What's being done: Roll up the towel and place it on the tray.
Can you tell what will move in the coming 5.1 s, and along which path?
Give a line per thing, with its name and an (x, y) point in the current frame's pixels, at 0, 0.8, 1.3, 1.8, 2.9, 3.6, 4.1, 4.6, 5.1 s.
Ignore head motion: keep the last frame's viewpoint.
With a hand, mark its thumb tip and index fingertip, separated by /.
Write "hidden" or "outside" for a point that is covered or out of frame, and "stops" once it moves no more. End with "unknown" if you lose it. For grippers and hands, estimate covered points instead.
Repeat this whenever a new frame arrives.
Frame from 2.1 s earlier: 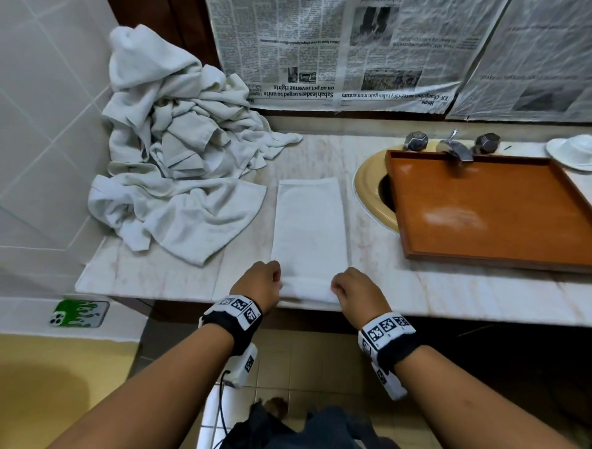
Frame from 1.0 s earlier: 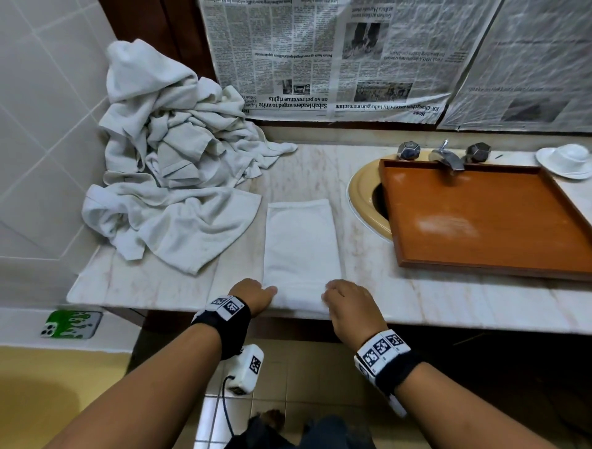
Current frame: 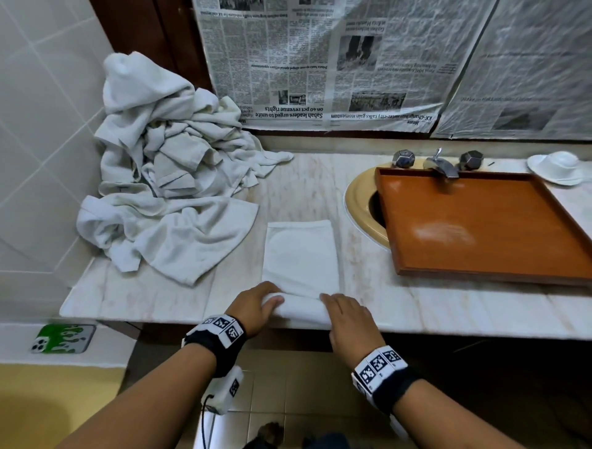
white hand towel: (300, 275) (297, 282) (299, 282) (293, 282) (301, 285) (304, 290) (305, 307) (307, 306) (299, 275)
left hand: (281, 295)/(277, 292) (298, 319)/(279, 308) (285, 358)/(282, 301) (295, 331)/(284, 300) (296, 291)/(286, 296) (307, 318)/(290, 291) (290, 370)/(284, 309) (304, 332)/(292, 299) (286, 289)/(276, 309)
right hand: (333, 329)/(322, 296) (328, 343)/(318, 316) (316, 322)/(315, 299) (323, 350)/(314, 305) (327, 337)/(317, 299) (330, 349)/(321, 299) (323, 325)/(318, 295) (330, 349)/(325, 304) (313, 303)/(325, 278)

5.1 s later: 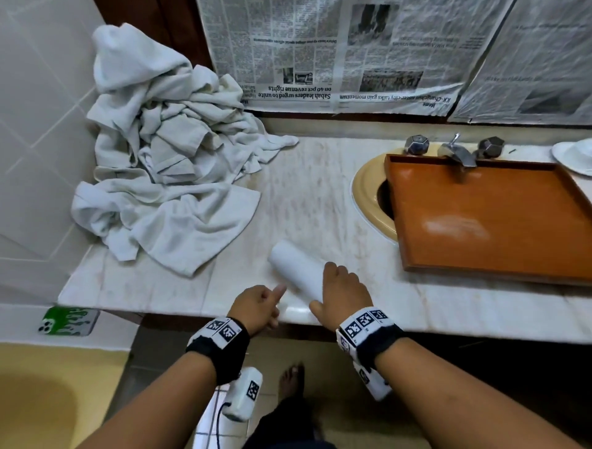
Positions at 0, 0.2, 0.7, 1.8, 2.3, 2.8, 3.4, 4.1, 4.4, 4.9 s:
white hand towel: (301, 269) (298, 258) (364, 181) (400, 158) (401, 172) (407, 169) (407, 170) (410, 167) (409, 172) (406, 171)
left hand: (286, 284)/(276, 303) (306, 257)/(302, 282) (374, 147)/(370, 154) (380, 185)/(367, 175) (393, 189)/(389, 144) (401, 162)/(400, 145) (393, 157)/(391, 149) (410, 159)/(402, 137) (399, 166)/(398, 148) (396, 162)/(393, 141)
right hand: (315, 299)/(328, 272) (305, 285)/(323, 269) (372, 205)/(386, 167) (428, 158)/(418, 139) (427, 172)/(414, 148) (427, 163)/(416, 145) (435, 152)/(425, 142) (435, 160)/(432, 136) (437, 155)/(425, 146) (436, 152)/(427, 141)

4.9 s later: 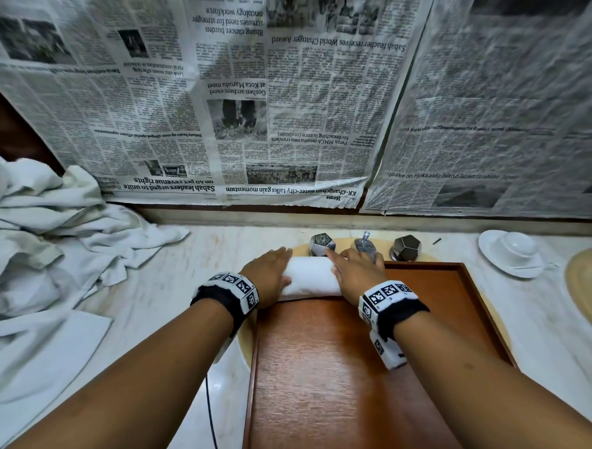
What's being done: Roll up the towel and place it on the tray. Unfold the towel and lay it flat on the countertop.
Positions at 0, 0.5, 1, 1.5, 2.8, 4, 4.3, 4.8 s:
white hand towel: (312, 277) (295, 278) (310, 277) stops
white hand towel: (39, 363) (39, 363) outside outside outside (61, 429) (124, 344) (144, 320)
left hand: (289, 275)/(289, 245) (246, 279)/(234, 248) outside outside outside outside (73, 220)/(63, 230) (139, 241)/(122, 223)
right hand: (335, 265)/(329, 246) (293, 267)/(291, 239) (64, 383)/(68, 348) outside outside (196, 278)/(202, 280) (231, 215)/(232, 214) (203, 252)/(224, 226)

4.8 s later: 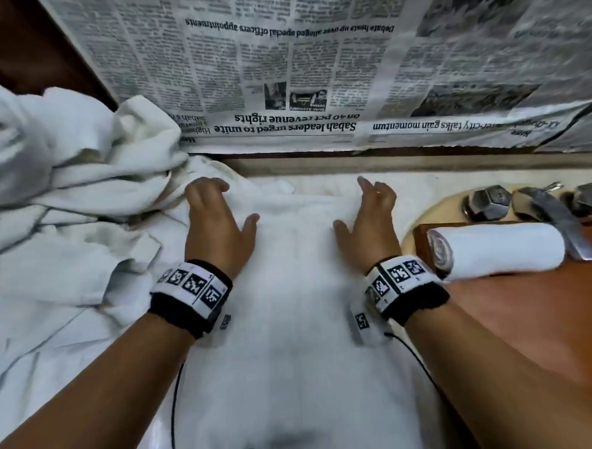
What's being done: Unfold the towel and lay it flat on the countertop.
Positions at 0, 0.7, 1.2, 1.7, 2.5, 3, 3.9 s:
white hand towel: (296, 319) (295, 325) (297, 335) (300, 375) outside outside outside
left hand: (256, 215)/(227, 190) (263, 266)/(253, 227) (252, 313)/(238, 268) (249, 422)/(234, 347) outside outside outside
right hand: (337, 221)/(359, 182) (312, 284)/(324, 238) (331, 313)/(345, 265) (337, 406)/(334, 343) outside outside outside

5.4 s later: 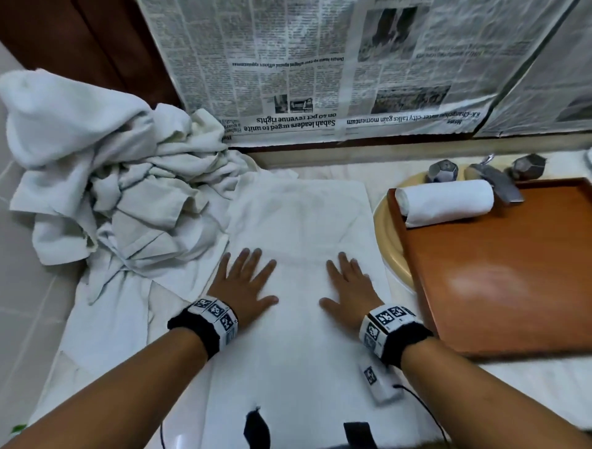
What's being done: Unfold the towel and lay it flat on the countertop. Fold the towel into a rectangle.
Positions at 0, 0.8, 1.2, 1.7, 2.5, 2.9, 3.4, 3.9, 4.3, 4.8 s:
white hand towel: (301, 296) (302, 279) (302, 274) (305, 287) (316, 323) (318, 336) (308, 336) (300, 340) (293, 375) (267, 344)
left hand: (278, 296)/(272, 258) (279, 235)/(282, 207) (287, 234)/(290, 211) (263, 282)/(256, 250) (262, 426)/(237, 380) outside/(262, 401) outside/(256, 402) outside/(223, 407) outside/(222, 438) (240, 396)/(224, 395)
right hand: (321, 299)/(330, 259) (303, 240)/(308, 208) (307, 234)/(317, 203) (327, 288)/(338, 248) (367, 407)/(367, 355) outside/(360, 395) outside/(332, 402) (380, 438)/(412, 436) (372, 443)/(377, 424) (322, 328)/(317, 286)

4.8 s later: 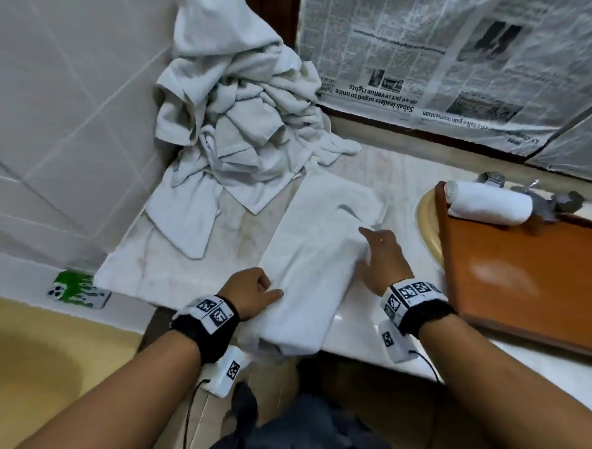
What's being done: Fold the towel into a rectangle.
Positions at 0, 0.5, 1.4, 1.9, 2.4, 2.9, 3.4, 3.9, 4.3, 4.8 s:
white hand towel: (312, 259) (315, 240) (302, 248) (299, 252) (299, 252) (298, 255) (295, 262) (302, 253) (326, 251) (337, 240)
left hand: (281, 290)/(266, 287) (268, 296)/(263, 294) (236, 291)/(235, 304) (245, 291)/(240, 303) (247, 287)/(238, 297) (225, 332)/(223, 329) (204, 348)/(210, 343) (290, 322)/(276, 283) (311, 317)/(311, 274) (354, 239)/(350, 207)
right hand: (360, 261)/(363, 229) (345, 152)/(350, 156) (325, 177)/(331, 183) (317, 173)/(322, 175) (307, 186)/(311, 163) (294, 266)/(282, 216) (294, 267)/(281, 218) (307, 231)/(304, 197) (348, 214)/(355, 184) (378, 232)/(379, 219)

